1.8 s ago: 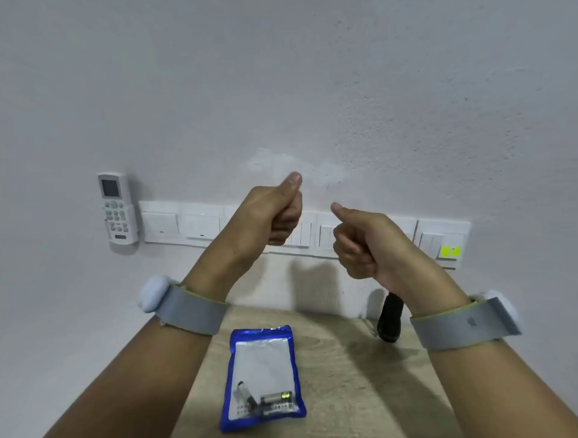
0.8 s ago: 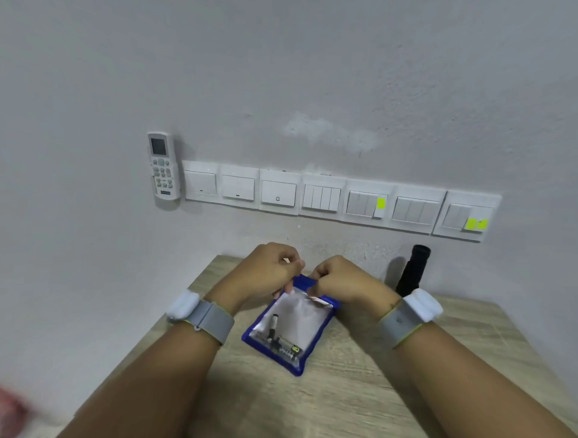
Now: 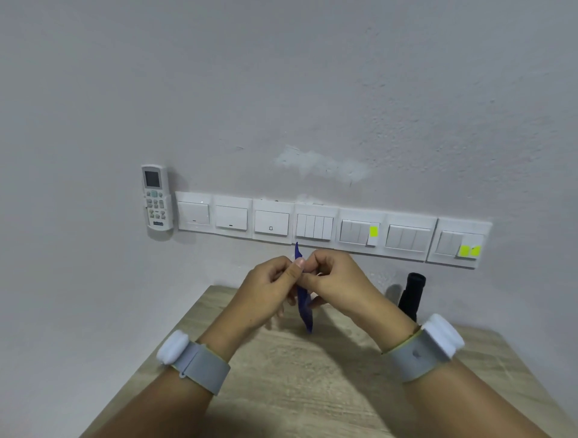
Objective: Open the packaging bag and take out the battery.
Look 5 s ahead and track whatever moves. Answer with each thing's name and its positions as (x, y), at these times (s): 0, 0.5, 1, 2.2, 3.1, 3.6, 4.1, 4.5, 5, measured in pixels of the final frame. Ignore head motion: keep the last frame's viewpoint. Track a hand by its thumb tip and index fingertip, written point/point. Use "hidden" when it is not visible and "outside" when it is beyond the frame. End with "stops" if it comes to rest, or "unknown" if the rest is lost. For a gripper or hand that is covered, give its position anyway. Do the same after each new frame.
blue-edged clear zip bag: (303, 291) (305, 292) (300, 282) (300, 301) (311, 285) (319, 290) (323, 287) (314, 284) (295, 298)
left hand: (303, 258)/(302, 283) (294, 270)/(297, 290) (278, 268)/(276, 288) (277, 276)/(281, 284) (281, 258)/(281, 275) (290, 258)/(296, 270) (296, 257)/(301, 267) (287, 251)/(292, 259) (269, 260)/(272, 259)
right hand: (292, 271)/(306, 279) (299, 289)/(314, 290) (318, 279)/(312, 280) (321, 296)/(337, 302) (332, 316)/(320, 300) (345, 313)/(333, 304) (345, 308)/(329, 304) (332, 313)/(326, 308) (328, 317)/(322, 311)

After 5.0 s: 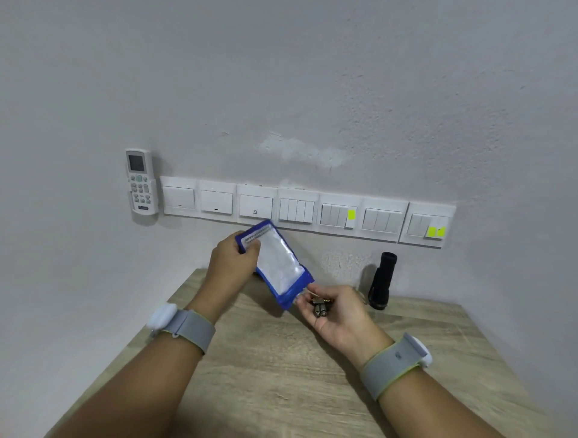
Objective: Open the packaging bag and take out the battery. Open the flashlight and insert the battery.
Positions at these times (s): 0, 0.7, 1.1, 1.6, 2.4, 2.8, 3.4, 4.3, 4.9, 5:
blue-edged clear zip bag: (275, 264) (246, 309) (276, 312) stops
black flashlight body: (382, 281) (382, 281) (382, 281) (382, 281) (382, 281) (384, 280) (337, 302) (333, 307) stops
black flashlight tail cap with strap: hidden hidden hidden hidden hidden hidden (319, 269) (312, 275) stops
left hand: (254, 241)/(256, 241) (247, 276)/(244, 268) (257, 272)/(263, 274) (266, 274)/(270, 277) (277, 275)/(283, 277) (281, 276)/(289, 274) (313, 274)/(327, 259) (314, 279)/(322, 265) (306, 275)/(323, 267) (312, 269)/(315, 274)
right hand: (309, 293)/(303, 288) (284, 324)/(266, 326) (293, 354)/(259, 338) (293, 364)/(257, 336) (376, 277)/(411, 257) (381, 280)/(382, 275) (331, 278)/(310, 300) (322, 282)/(320, 313) (323, 285)/(318, 310) (320, 287)/(316, 310)

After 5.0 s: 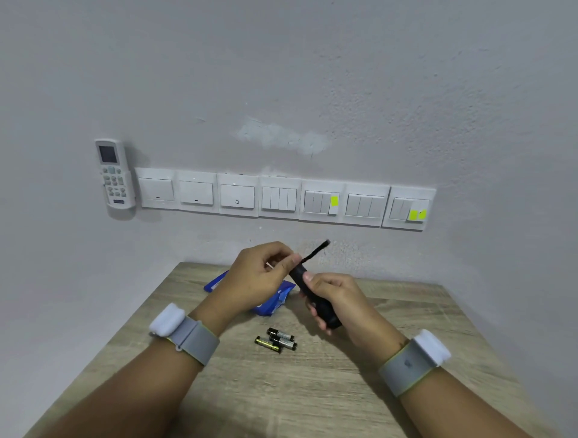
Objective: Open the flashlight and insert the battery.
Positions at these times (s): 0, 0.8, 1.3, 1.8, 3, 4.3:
black flashlight body: (317, 296) (333, 271) (336, 268) (348, 262) (345, 268) (343, 268)
black flashlight tail cap with strap: (294, 267) (298, 295) (312, 292) stops
black cylindrical battery holder: hidden hidden hidden (306, 275) (304, 263) (307, 285)
left hand: (294, 257)/(298, 262) (308, 293)/(306, 266) (306, 285)/(312, 267) (300, 284)/(304, 277) (299, 275)/(298, 270) (315, 305)/(312, 267)
right hand: (303, 274)/(300, 297) (337, 285)/(327, 270) (349, 279)/(330, 260) (357, 274)/(340, 256) (349, 262)/(355, 240) (314, 277)/(317, 242)

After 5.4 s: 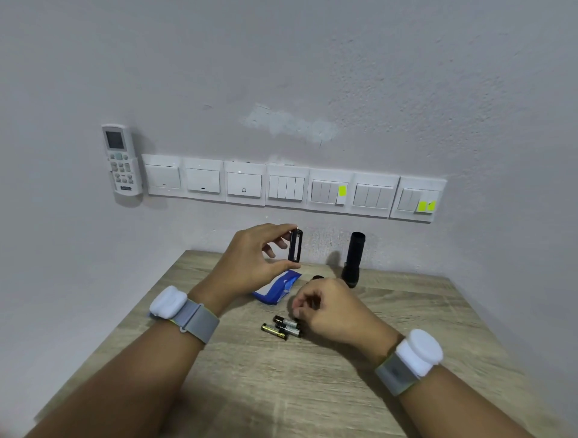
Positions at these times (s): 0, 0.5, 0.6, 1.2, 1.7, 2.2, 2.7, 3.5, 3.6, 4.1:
black cylindrical battery holder: (295, 246) (298, 242) (299, 243) (298, 245) (301, 254) (315, 264) (314, 267) (310, 257) (309, 259) (322, 269)
black and gold AAA battery: (286, 321) (288, 315) (289, 317) (302, 303) (318, 261) (319, 261) (317, 267) (311, 260) (311, 261) hidden
left hand: (298, 264)/(295, 223) (302, 261)/(296, 221) (303, 262)/(297, 221) (301, 264)/(299, 224) (302, 273)/(307, 237) (315, 283)/(319, 247) (301, 283)/(321, 252) (310, 280)/(314, 243) (310, 279)/(314, 244) (299, 284)/(307, 265)
right hand: (295, 308)/(293, 312) (298, 310)/(295, 309) (296, 313)/(299, 311) (306, 307)/(304, 305) (322, 260)/(322, 246) (324, 258)/(325, 250) (320, 264)/(327, 267) (332, 268)/(313, 251) (327, 268)/(312, 248) (326, 269)/(324, 254)

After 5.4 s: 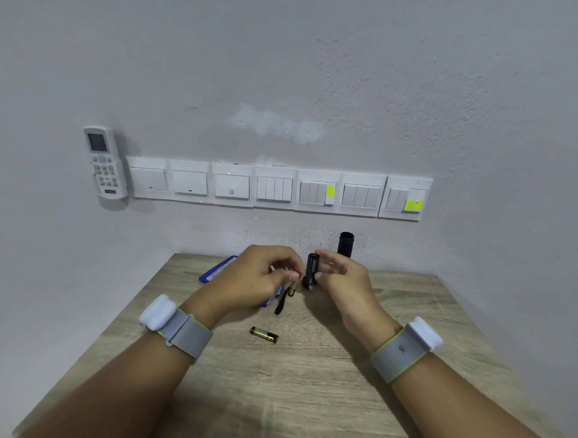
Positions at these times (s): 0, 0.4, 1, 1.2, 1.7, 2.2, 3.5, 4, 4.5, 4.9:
black cylindrical battery holder: (312, 269) (301, 274) (302, 269) (304, 268) (307, 274) (312, 270) (311, 267) (310, 258) (312, 261) (309, 263)
black and gold AAA battery: (294, 285) (294, 256) (303, 262) (303, 262) (304, 271) (311, 270) hidden hidden hidden hidden
black and gold AAA battery: (264, 335) (264, 335) (264, 335) (264, 335) (264, 335) (264, 335) (288, 284) (303, 259) (308, 264) (307, 264)
left hand: (293, 274)/(302, 275) (285, 249)/(294, 241) (299, 259)/(306, 248) (299, 268)/(309, 249) (300, 274)/(304, 264) (304, 273)/(314, 261) (289, 283)/(288, 282) (309, 268)/(307, 255) (307, 271)/(311, 257) (300, 270)/(302, 267)
right hand: (318, 277)/(316, 252) (305, 281)/(301, 259) (307, 274)/(301, 251) (308, 274)/(303, 251) (310, 277)/(305, 258) (312, 271)/(310, 254) (311, 274)/(304, 248) (309, 272)/(308, 240) stops

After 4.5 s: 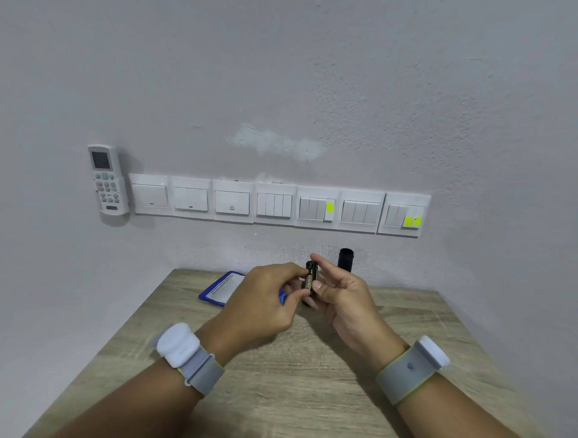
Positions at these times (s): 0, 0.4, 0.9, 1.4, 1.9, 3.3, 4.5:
black flashlight body: (345, 261) (345, 261) (345, 261) (345, 261) (342, 276) (320, 274) (331, 268)
black cylindrical battery holder: (312, 278) (308, 280) (297, 284) (291, 273) (289, 275) (295, 255) hidden
black and gold AAA battery: (308, 282) (307, 281) (296, 284) hidden hidden hidden hidden
left hand: (306, 289)/(311, 275) (299, 288)/(301, 285) (294, 299)/(301, 278) (293, 282)/(299, 270) (288, 278)/(299, 263) (294, 265)/(292, 239) (294, 288)/(311, 250)
right hand: (311, 287)/(309, 257) (310, 290)/(306, 261) (300, 293)/(296, 262) (319, 280)/(318, 280) (331, 282)/(338, 275) (314, 283)/(314, 270) (326, 280)/(319, 266)

